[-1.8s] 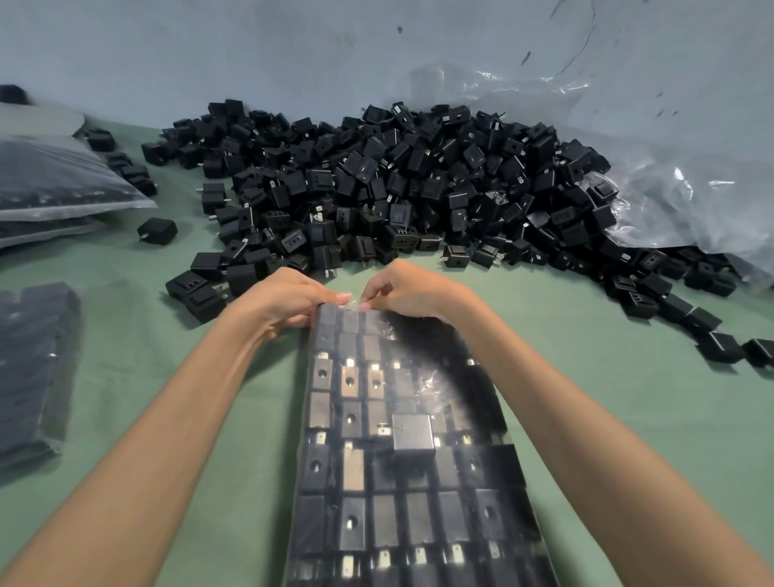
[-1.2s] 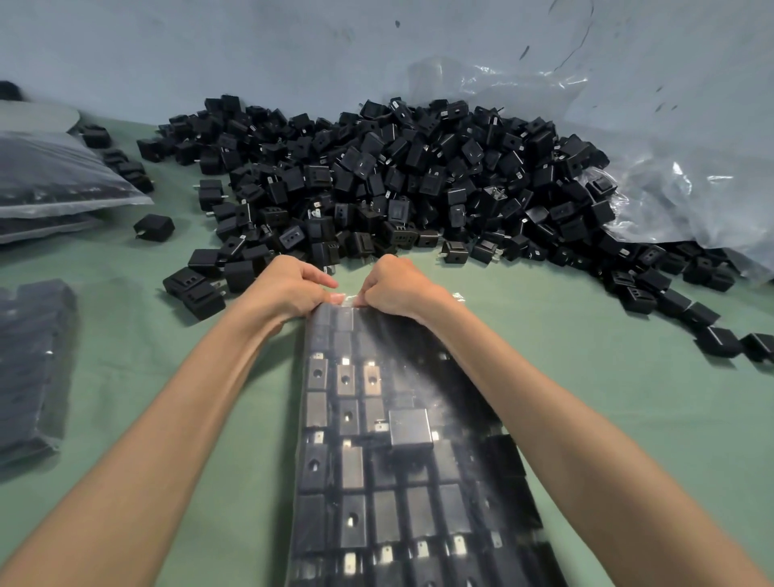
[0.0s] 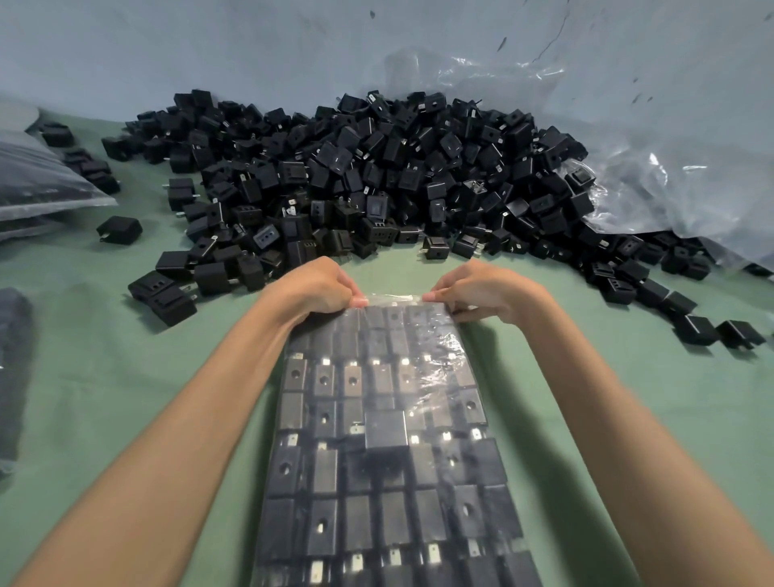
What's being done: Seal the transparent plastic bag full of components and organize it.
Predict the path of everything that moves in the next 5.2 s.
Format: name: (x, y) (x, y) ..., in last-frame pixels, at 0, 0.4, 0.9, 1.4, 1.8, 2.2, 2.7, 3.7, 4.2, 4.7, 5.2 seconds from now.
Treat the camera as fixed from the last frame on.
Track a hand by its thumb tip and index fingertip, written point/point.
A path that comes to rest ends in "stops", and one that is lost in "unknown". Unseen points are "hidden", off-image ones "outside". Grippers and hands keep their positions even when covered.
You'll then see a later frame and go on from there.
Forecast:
left hand: (365, 302)/(365, 305) (398, 297)/(397, 299) (394, 296)/(390, 301) (393, 294)/(385, 303) (392, 292)/(383, 304) (396, 292)/(387, 302) (396, 291)/(385, 300) (354, 303)/(351, 304) (302, 306)/(303, 305) (309, 298)/(307, 301) (308, 306)/(310, 302)
right hand: (424, 297)/(427, 300) (443, 298)/(437, 307) (431, 292)/(437, 304) (416, 296)/(420, 300) (409, 294)/(410, 298) (402, 297)/(411, 304) (395, 297)/(408, 307) (370, 297)/(382, 298) (341, 299)/(348, 300) (329, 297)/(340, 299) (318, 300)/(319, 301)

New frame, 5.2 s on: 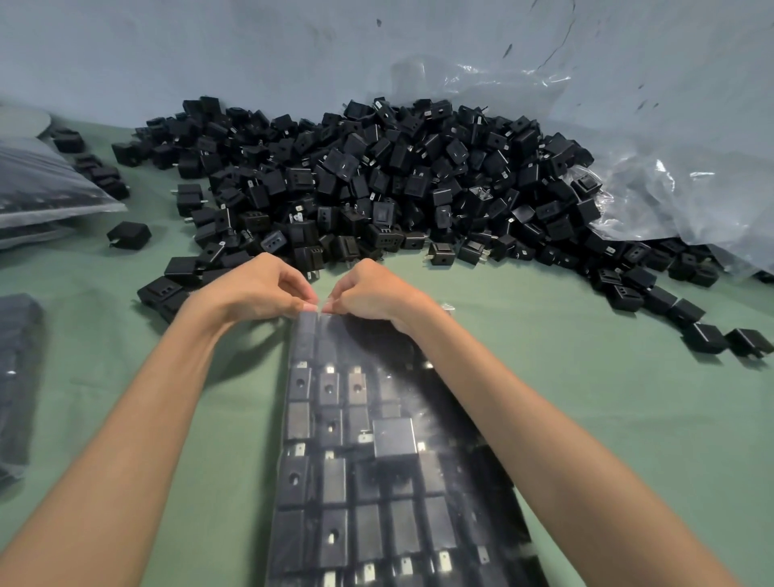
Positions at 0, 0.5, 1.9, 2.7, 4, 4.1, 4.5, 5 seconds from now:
left hand: (314, 312)/(316, 308) (328, 308)/(326, 298) (345, 313)/(345, 308) (346, 309)/(342, 303) (360, 313)/(360, 306) (359, 311)/(360, 303) (361, 307)/(361, 305) (310, 311)/(313, 308)
right hand: (325, 306)/(326, 307) (327, 302)/(331, 306) (381, 302)/(370, 305) (351, 304)/(355, 300) (387, 304)/(392, 303) (383, 305)/(390, 304) (417, 304)/(418, 314) (446, 309)/(457, 321)

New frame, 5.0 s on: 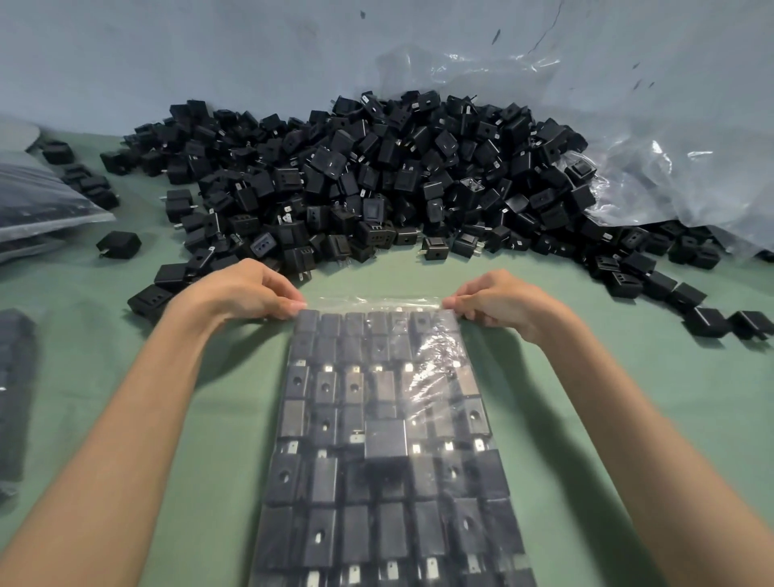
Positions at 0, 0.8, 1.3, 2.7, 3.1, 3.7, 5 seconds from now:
left hand: (303, 312)/(305, 310) (314, 311)/(310, 304) (326, 303)/(318, 300) (371, 308)/(362, 306) (350, 312)/(346, 312) (343, 309)/(341, 309) (335, 303)/(333, 308)
right hand: (439, 304)/(451, 316) (434, 302)/(435, 314) (387, 296)/(386, 299) (366, 301)/(362, 304) (395, 300)/(389, 302) (410, 299)/(410, 305) (437, 303)/(440, 313)

